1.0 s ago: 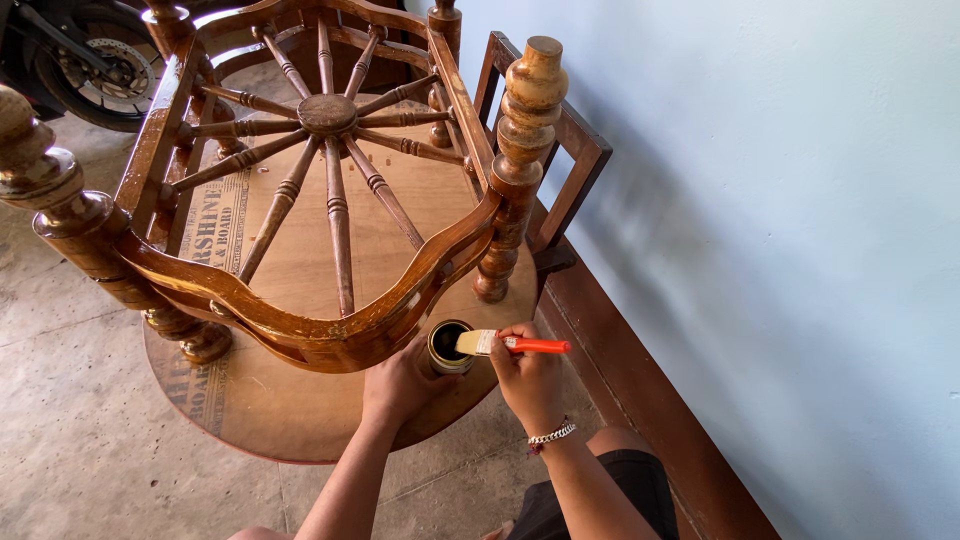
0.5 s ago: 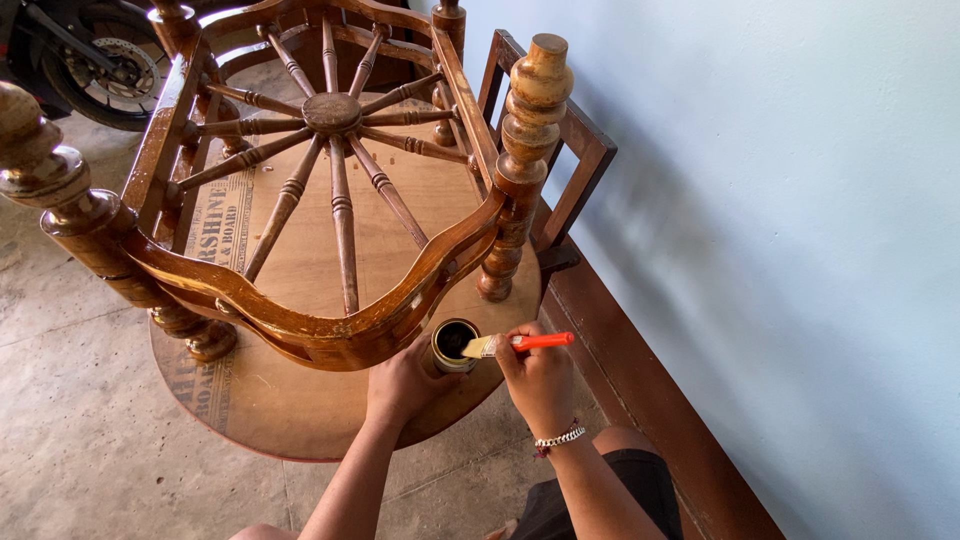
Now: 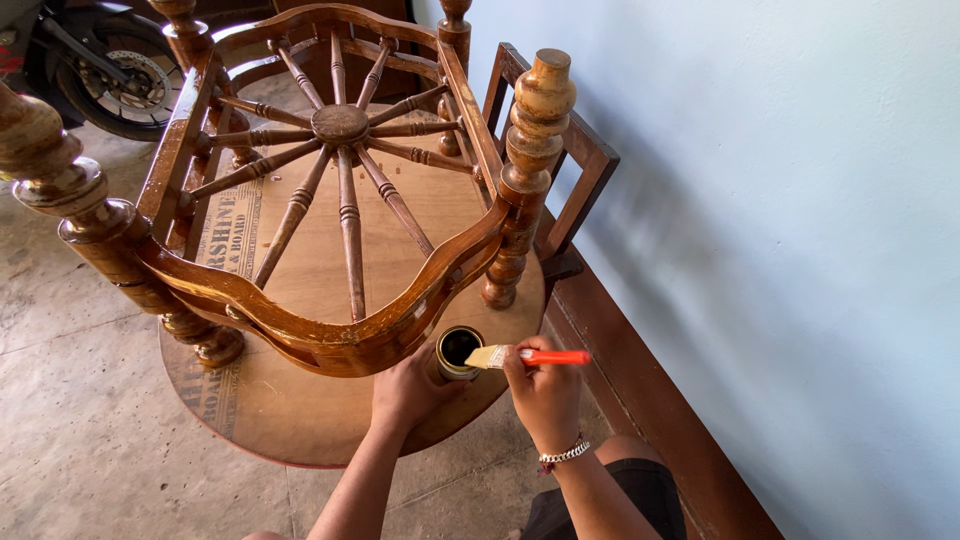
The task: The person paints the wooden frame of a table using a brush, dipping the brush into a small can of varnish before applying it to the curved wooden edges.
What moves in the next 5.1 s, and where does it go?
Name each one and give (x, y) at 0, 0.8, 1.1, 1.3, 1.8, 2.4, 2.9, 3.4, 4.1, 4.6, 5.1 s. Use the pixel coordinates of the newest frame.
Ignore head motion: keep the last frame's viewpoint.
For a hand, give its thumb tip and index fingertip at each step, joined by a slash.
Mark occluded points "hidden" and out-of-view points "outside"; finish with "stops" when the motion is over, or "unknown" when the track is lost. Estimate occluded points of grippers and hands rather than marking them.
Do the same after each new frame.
paintbrush with orange handle: (525, 357) (525, 364) (524, 365) (526, 368) (527, 367) (539, 361) (555, 359) (545, 331) (534, 333) (553, 294) (563, 346)
right hand: (504, 348)/(517, 352) (508, 359)/(520, 361) (503, 359)/(515, 360) (505, 359)/(515, 362) (506, 358)/(518, 362) (521, 353)/(531, 355) (534, 351)/(539, 351) (544, 325)/(545, 320) (531, 322)/(530, 322) (557, 293)/(560, 291) (560, 344)/(566, 336)

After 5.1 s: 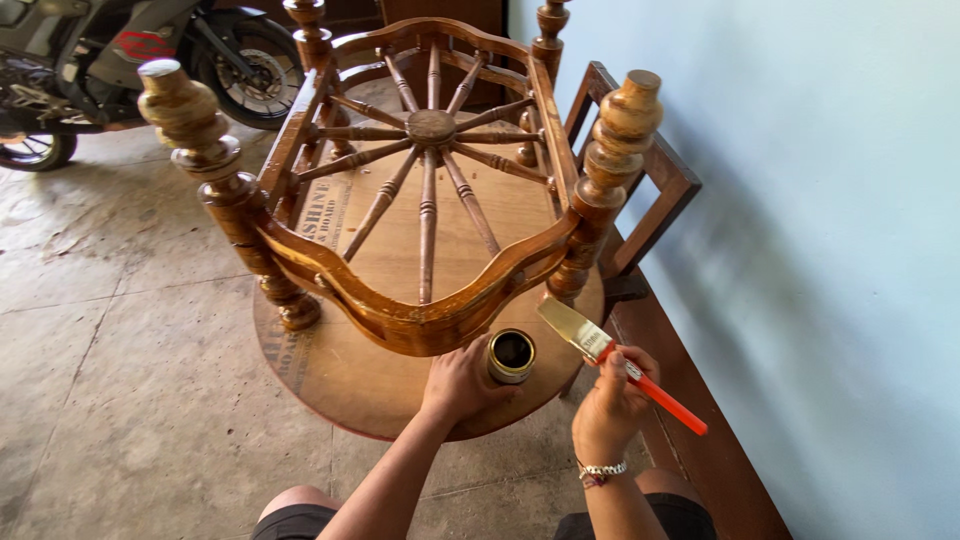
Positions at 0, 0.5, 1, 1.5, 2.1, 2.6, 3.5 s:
paintbrush with orange handle: (618, 360) (627, 380) (581, 371) (568, 365) (485, 389) (402, 432) (357, 446)
small open varnish can: (510, 355) (513, 357) (509, 354) (508, 353) (448, 404) (368, 433) (327, 452)
left hand: (518, 394)/(482, 332) (517, 393)/(495, 325) (528, 379)/(486, 327) (524, 377)/(489, 336) (474, 422)/(369, 360) (397, 452)/(272, 420) (360, 470)/(233, 450)
right hand: (616, 357)/(623, 351) (626, 377)/(632, 372) (580, 368)/(578, 363) (586, 366)/(580, 363) (514, 391)/(504, 384) (430, 428)/(424, 424) (389, 458)/(400, 429)

